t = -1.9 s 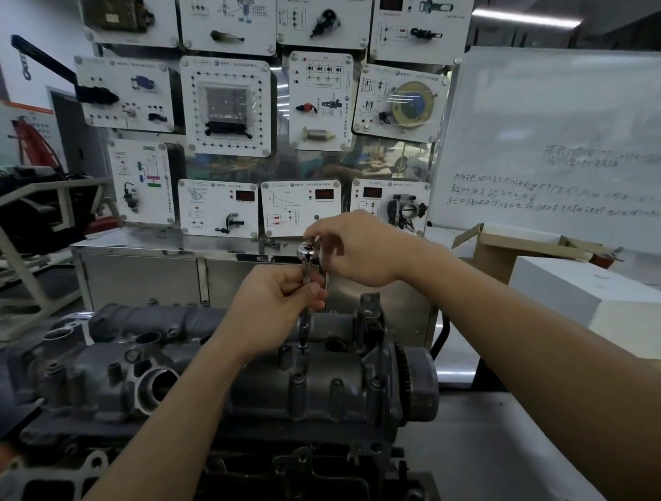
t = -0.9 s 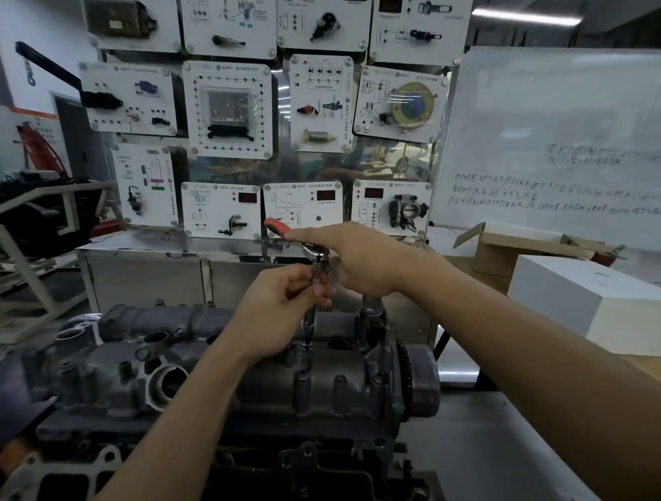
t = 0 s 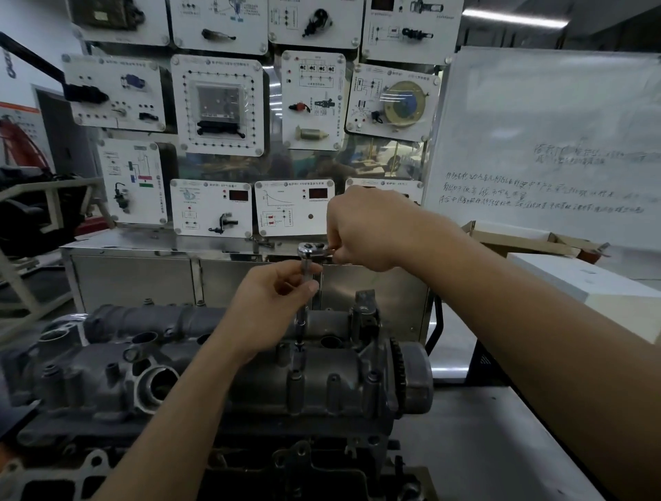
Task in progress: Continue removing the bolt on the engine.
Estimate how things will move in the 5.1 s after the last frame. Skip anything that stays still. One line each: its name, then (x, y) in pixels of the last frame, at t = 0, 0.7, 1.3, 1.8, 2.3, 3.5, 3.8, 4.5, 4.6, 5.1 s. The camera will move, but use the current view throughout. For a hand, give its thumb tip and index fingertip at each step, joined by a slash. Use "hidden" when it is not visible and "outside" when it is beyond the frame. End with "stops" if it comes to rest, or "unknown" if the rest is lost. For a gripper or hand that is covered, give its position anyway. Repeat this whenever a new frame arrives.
red-handled ratchet wrench with extension and socket: (309, 252) (314, 253) (319, 253) (309, 252) (296, 255) (302, 256) (310, 254) (240, 236) stops
left hand: (313, 282)/(322, 272) (310, 279)/(320, 276) (311, 282)/(325, 276) (307, 282)/(321, 283) (303, 288)/(302, 288) (314, 281)/(313, 275) (312, 286)/(315, 283) (261, 257)/(265, 246) (260, 259)/(265, 247) (255, 257)/(258, 246)
right hand: (335, 244)/(337, 246) (321, 264)/(338, 264) (348, 245)/(332, 249) (335, 250)/(297, 237) (280, 276)/(338, 275) (305, 281)/(355, 281) (330, 251)/(323, 239) (298, 335)/(297, 333) (302, 339)/(299, 338) (304, 339)/(292, 339)

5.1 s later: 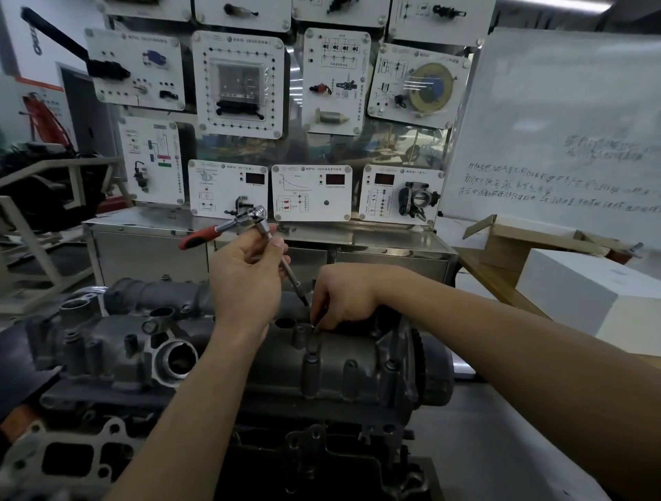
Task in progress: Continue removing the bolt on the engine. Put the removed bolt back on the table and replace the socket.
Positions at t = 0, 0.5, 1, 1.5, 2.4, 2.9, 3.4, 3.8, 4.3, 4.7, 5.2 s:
red-handled ratchet wrench with extension and socket: (257, 217) (299, 176) outside outside (486, 189) (121, 188) (65, 180) (153, 189) (150, 189) (151, 192) (174, 195)
small dark bolt: (314, 333) (369, 269) outside outside hidden hidden hidden hidden hidden hidden hidden
left hand: (274, 237)/(277, 226) (321, 201)/(327, 185) outside outside (476, 236)/(508, 229) (101, 236)/(135, 224) (74, 213)/(87, 206) (164, 208)/(170, 211) (158, 211)/(164, 208) (163, 218)/(169, 210) (172, 214)/(179, 215)
right hand: (319, 323)/(308, 322) (375, 266)/(370, 269) outside outside (470, 231)/(492, 160) (160, 211)/(179, 178) (130, 185)/(145, 187) (187, 192)/(188, 188) (189, 200)/(189, 197) (141, 208)/(150, 206) (234, 196)/(218, 192)

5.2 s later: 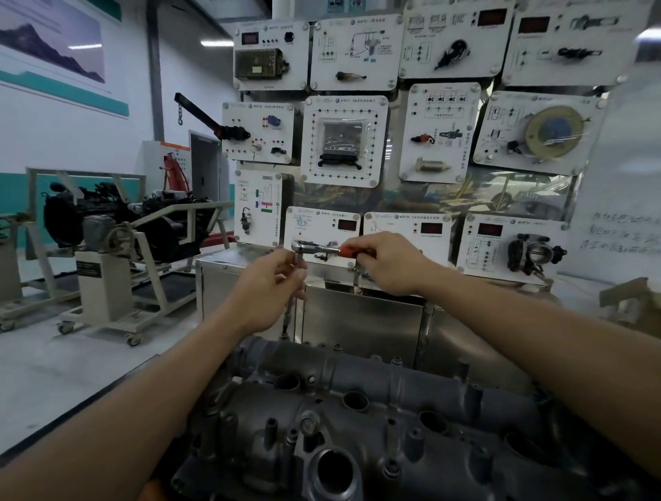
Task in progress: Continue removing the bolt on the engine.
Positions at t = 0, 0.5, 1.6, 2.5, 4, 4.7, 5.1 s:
red-handled ratchet wrench with extension and socket: (302, 249) (292, 248) (293, 250) (288, 247) (309, 247) (290, 244) (306, 247)
left hand: (300, 270)/(306, 271) (283, 275)/(297, 269) (294, 279)/(291, 277) (285, 281)/(284, 276) (297, 272)/(308, 270) (294, 271)/(288, 267) (294, 274)/(310, 273)
right hand: (359, 252)/(341, 246) (294, 273)/(309, 284) (303, 268)/(301, 267) (292, 272)/(291, 274) (366, 259)/(345, 246) (312, 257)/(312, 258) (362, 255)/(343, 247)

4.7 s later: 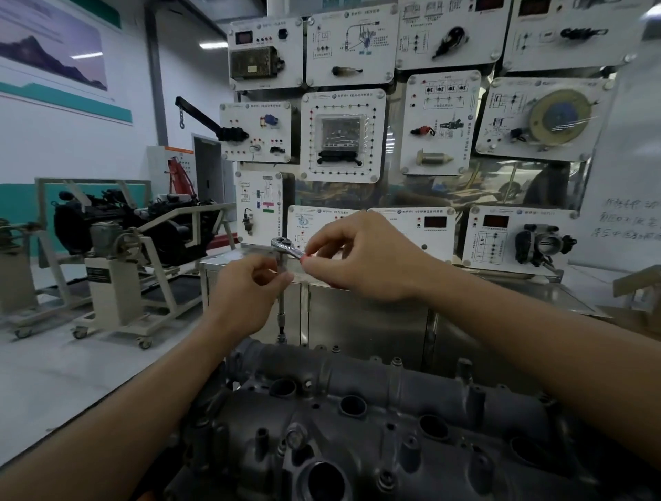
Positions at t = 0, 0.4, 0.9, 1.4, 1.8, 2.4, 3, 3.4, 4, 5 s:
red-handled ratchet wrench with extension and socket: (282, 246) (300, 248) (280, 245) (278, 244) (274, 242) (280, 244) (273, 242) (285, 244) (279, 243) (287, 244)
left hand: (289, 273)/(283, 269) (289, 276)/(304, 275) (277, 270)/(287, 270) (287, 278)/(292, 267) (256, 200)/(272, 257) (281, 234)/(273, 255) (275, 238)/(277, 258) (285, 211)/(275, 259) (284, 210)/(322, 270) (281, 208)/(278, 261)
right hand: (302, 259)/(303, 260) (359, 254)/(339, 247) (335, 245)/(335, 229) (293, 272)/(289, 275) (340, 257)/(331, 264) (316, 248)/(310, 234) (336, 246)/(332, 256) (333, 276)/(327, 276) (277, 292)/(281, 292) (312, 270)/(339, 279)

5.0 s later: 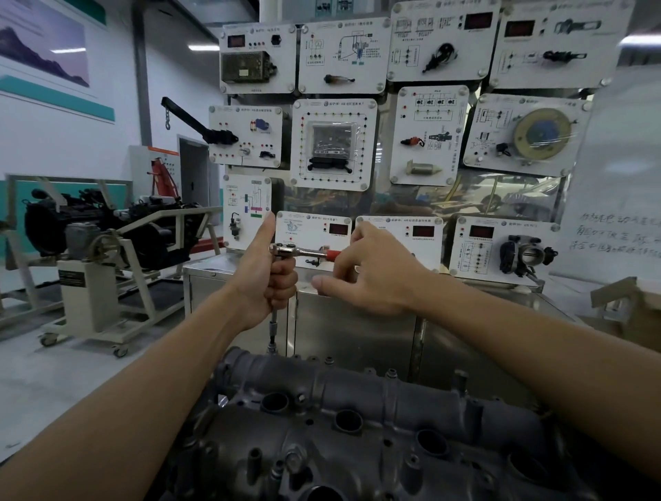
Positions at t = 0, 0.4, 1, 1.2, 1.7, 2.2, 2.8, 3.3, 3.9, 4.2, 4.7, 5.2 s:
left hand: (275, 214)/(271, 268) (265, 214)/(275, 266) (273, 218)/(290, 271) (266, 218)/(272, 269) (261, 214)/(265, 270) (264, 223)/(283, 269) (262, 214)/(270, 270) (269, 221)/(288, 261) (270, 220)/(271, 272) (273, 219)/(271, 272) (279, 231)/(297, 265) (273, 219)/(277, 271)
right hand: (308, 278)/(334, 288) (288, 258)/(290, 233) (289, 263)/(312, 272) (340, 257)/(334, 261) (331, 253)/(322, 263) (282, 261)/(299, 265) (323, 246)/(297, 255) (287, 261)/(301, 251) (345, 246)/(341, 249) (330, 245)/(304, 248) (283, 258)/(303, 255) (348, 244)/(341, 250)

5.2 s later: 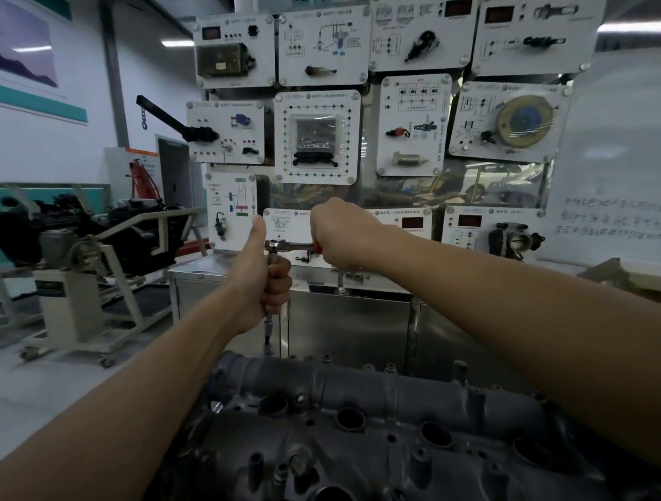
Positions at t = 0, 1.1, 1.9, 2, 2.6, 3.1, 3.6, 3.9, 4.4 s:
red-handled ratchet wrench with extension and socket: (275, 247) (270, 247) (266, 245) (265, 321) (266, 244) (264, 245) (256, 245) (272, 245) (272, 247)
left hand: (259, 215)/(266, 270) (252, 217)/(261, 270) (248, 219)/(261, 270) (263, 238)/(276, 265) (251, 217)/(256, 269) (247, 214)/(257, 271) (248, 217)/(251, 265) (257, 216)/(261, 273) (271, 237)/(270, 265)
right hand: (340, 238)/(333, 244) (340, 251)/(339, 248) (305, 249)/(319, 248) (269, 247)/(276, 249) (319, 237)/(308, 241) (317, 253)/(327, 252) (290, 234)/(292, 241) (332, 238)/(318, 243) (314, 257)/(301, 253)

